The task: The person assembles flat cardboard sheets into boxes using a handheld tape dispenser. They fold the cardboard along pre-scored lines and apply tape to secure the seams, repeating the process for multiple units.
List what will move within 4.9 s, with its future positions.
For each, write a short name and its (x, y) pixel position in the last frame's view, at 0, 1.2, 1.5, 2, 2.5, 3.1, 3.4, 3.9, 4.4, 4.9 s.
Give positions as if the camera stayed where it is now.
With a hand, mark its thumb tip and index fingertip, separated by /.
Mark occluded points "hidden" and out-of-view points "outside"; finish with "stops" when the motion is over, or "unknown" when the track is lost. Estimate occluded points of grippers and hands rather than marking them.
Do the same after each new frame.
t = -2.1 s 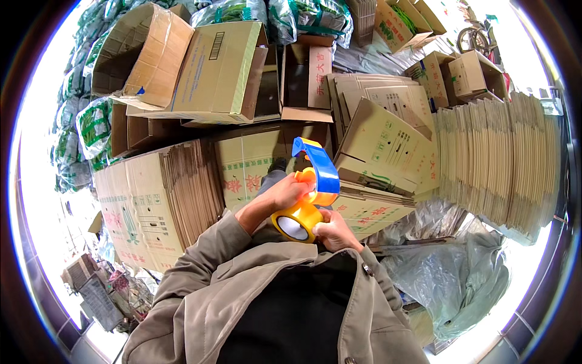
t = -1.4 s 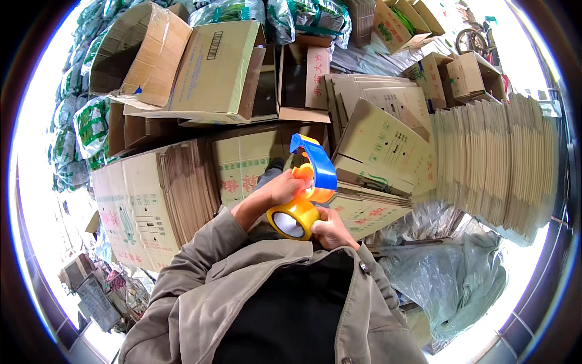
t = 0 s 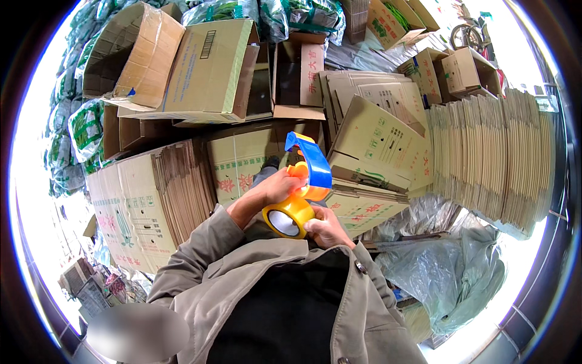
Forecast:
blue and orange tape dispenser: (309, 169) (306, 165) (304, 163) (311, 162) (315, 163) (311, 166) (313, 166) (296, 151) (261, 122) (266, 108)
yellow tape roll: (288, 217) (288, 214) (287, 213) (290, 214) (291, 214) (294, 216) (297, 214) (297, 200) (285, 168) (277, 176)
left hand: (305, 181)/(304, 187) (297, 182)/(299, 186) (297, 177)/(299, 181) (306, 173)/(298, 182) (310, 176)/(302, 183) (309, 179)/(309, 185) (310, 180)/(309, 186) (305, 161)/(309, 165) (261, 134)/(279, 139) (267, 122)/(279, 131)
right hand: (307, 226)/(292, 211) (313, 227)/(302, 202) (313, 227)/(317, 215) (318, 223)/(318, 218) (319, 220)/(316, 222) (334, 207)/(327, 216) (318, 220)/(321, 220) (326, 199)/(325, 204) (343, 171)/(340, 176) (345, 151)/(343, 158)

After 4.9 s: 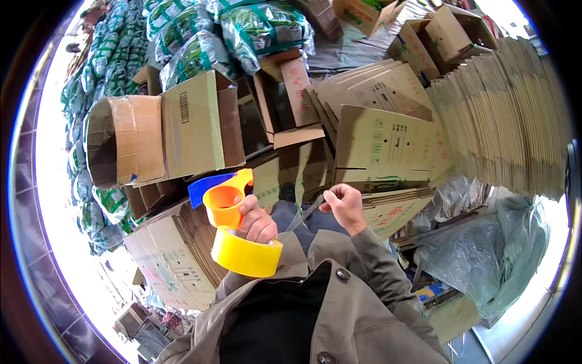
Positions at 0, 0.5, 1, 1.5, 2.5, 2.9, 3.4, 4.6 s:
blue and orange tape dispenser: (223, 197) (186, 177) (250, 126) (294, 117) (323, 124) (326, 122) (302, 112) (371, 73)
yellow tape roll: (246, 252) (231, 188) (285, 173) (279, 158) (275, 126) (283, 143) (263, 98) (344, 49)
left hand: (229, 206)/(238, 214) (206, 183)/(221, 176) (262, 139)/(268, 137) (286, 138)/(277, 134) (248, 116)/(278, 117) (272, 131)/(289, 124) (263, 94)/(297, 82) (323, 21)/(342, 31)
right hand: (328, 191)/(328, 197) (344, 195)/(342, 199) (375, 176)/(363, 182) (287, 132)/(306, 111) (316, 126)/(324, 121) (305, 129)/(326, 122) (281, 135)/(321, 103) (348, 78)/(353, 66)

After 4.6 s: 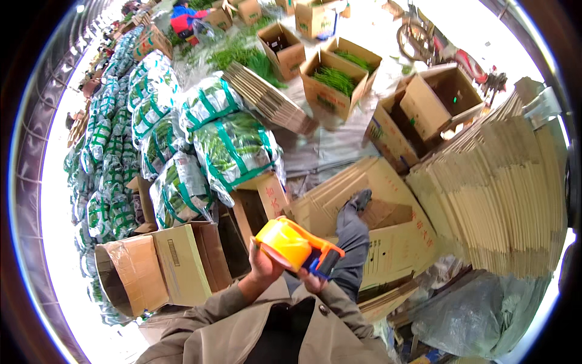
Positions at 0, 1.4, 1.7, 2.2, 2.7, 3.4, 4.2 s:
blue and orange tape dispenser: (316, 253) (363, 118) (351, 116) (343, 99) (337, 94) (354, 81) (348, 74)
yellow tape roll: (283, 244) (363, 112) (349, 107) (341, 91) (341, 91) (352, 76) hidden
left hand: (251, 238)/(281, 220) (361, 103)/(360, 106) (352, 85)/(351, 88) (344, 62)/(344, 66) (348, 67)/(346, 70) (350, 53)/(351, 55) (340, 38)/(341, 42)
right hand: (291, 270)/(299, 246) (359, 121)/(372, 117) (340, 113)/(355, 110) (333, 97)/(347, 96) (329, 94)/(340, 89) (350, 86)/(356, 81) (346, 82)/(353, 71)

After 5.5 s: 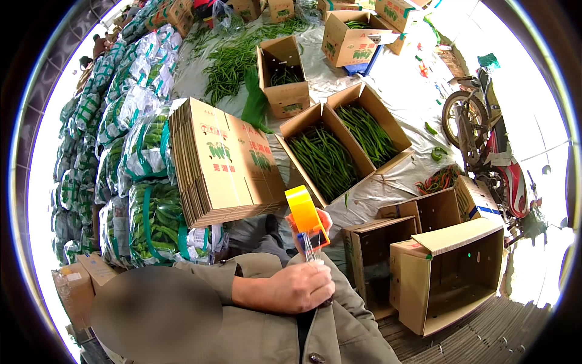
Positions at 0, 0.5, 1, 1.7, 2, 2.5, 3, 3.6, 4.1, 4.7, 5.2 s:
blue and orange tape dispenser: (310, 233) (310, 223) (287, 213) (331, 205) (337, 200) (315, 173) (261, 127) (227, 166) (238, 225) (255, 171) (273, 181)
yellow tape roll: (302, 207) (305, 203) (283, 204) (315, 209) (320, 196) (299, 169) (248, 131) (224, 178) (242, 237) (257, 181) (276, 190)
left hand: (325, 293)/(329, 285) (331, 251)/(328, 246) (290, 221)/(288, 220) (256, 191)/(261, 185) (290, 216)/(291, 215) (288, 191)/(289, 186) (241, 165)/(247, 163) (244, 187)/(247, 182) (252, 220)/(249, 219) (266, 259)/(257, 264) (250, 291)/(242, 299)
right hand: (291, 220)/(310, 210) (291, 216)/(313, 211) (289, 221)/(300, 215) (325, 216)/(311, 198) (322, 209)/(310, 196) (304, 179)/(293, 177) (255, 133)/(248, 141) (229, 173)/(229, 175) (243, 226)/(239, 223) (260, 177)/(256, 174) (279, 183)/(277, 179)

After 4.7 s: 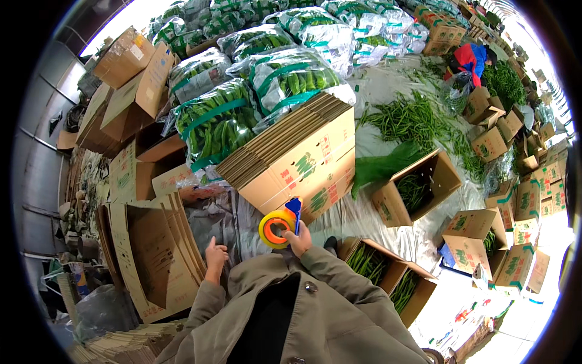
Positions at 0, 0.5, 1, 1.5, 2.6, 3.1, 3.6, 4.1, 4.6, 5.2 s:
blue and orange tape dispenser: (286, 223) (285, 240) (305, 241) (343, 232) (383, 221) (385, 231) (387, 232) (386, 230) (387, 230) (391, 237)
yellow tape roll: (277, 229) (277, 246) (292, 245) (327, 230) (366, 218) (367, 227) (369, 229) (371, 227) (371, 227) (374, 233)
strapped bundle of flat cartons with green pepper print: (296, 162) (296, 162) (296, 162) (304, 169) (352, 227) stops
left hand: (215, 249)/(210, 240) (185, 239)/(176, 232) (201, 175)/(202, 175) (236, 189)/(233, 189) (314, 217)/(309, 220) (329, 208)/(325, 205) (307, 220)/(309, 217) (318, 217)/(314, 219) (316, 218)/(316, 221) (317, 217)/(319, 220)
right hand: (280, 232)/(284, 224) (283, 249)/(289, 242) (300, 251)/(299, 244) (336, 240)/(337, 235) (374, 234)/(377, 230) (370, 243)/(375, 240) (373, 245)/(376, 243) (376, 243)/(379, 241) (376, 244)/(380, 242) (378, 250)/(382, 247)

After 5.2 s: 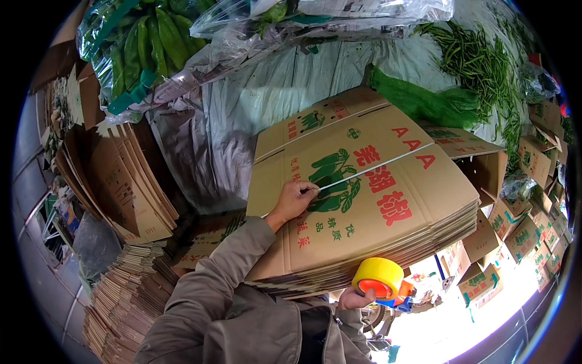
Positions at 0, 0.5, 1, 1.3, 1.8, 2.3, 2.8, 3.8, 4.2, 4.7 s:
blue and orange tape dispenser: (392, 292) (359, 285) (358, 278) stops
yellow tape roll: (377, 279) (334, 287) (335, 282) stops
left hand: (315, 191)/(317, 193) (315, 190)/(319, 192) (320, 191)/(321, 187) (321, 191)/(323, 189) (321, 192)/(324, 189) (322, 196)/(326, 192) (324, 197)/(326, 197) (320, 192)/(325, 191) (324, 191)/(329, 186) (329, 189)/(332, 183)
right hand: (371, 289)/(379, 273) (341, 296)/(372, 276) (370, 192)/(371, 180) (334, 193)/(336, 189) (328, 194)/(335, 190) (330, 190)/(338, 188) (334, 189)/(342, 186) (326, 194)/(332, 194) (325, 194)/(328, 190) (329, 195)/(332, 193)

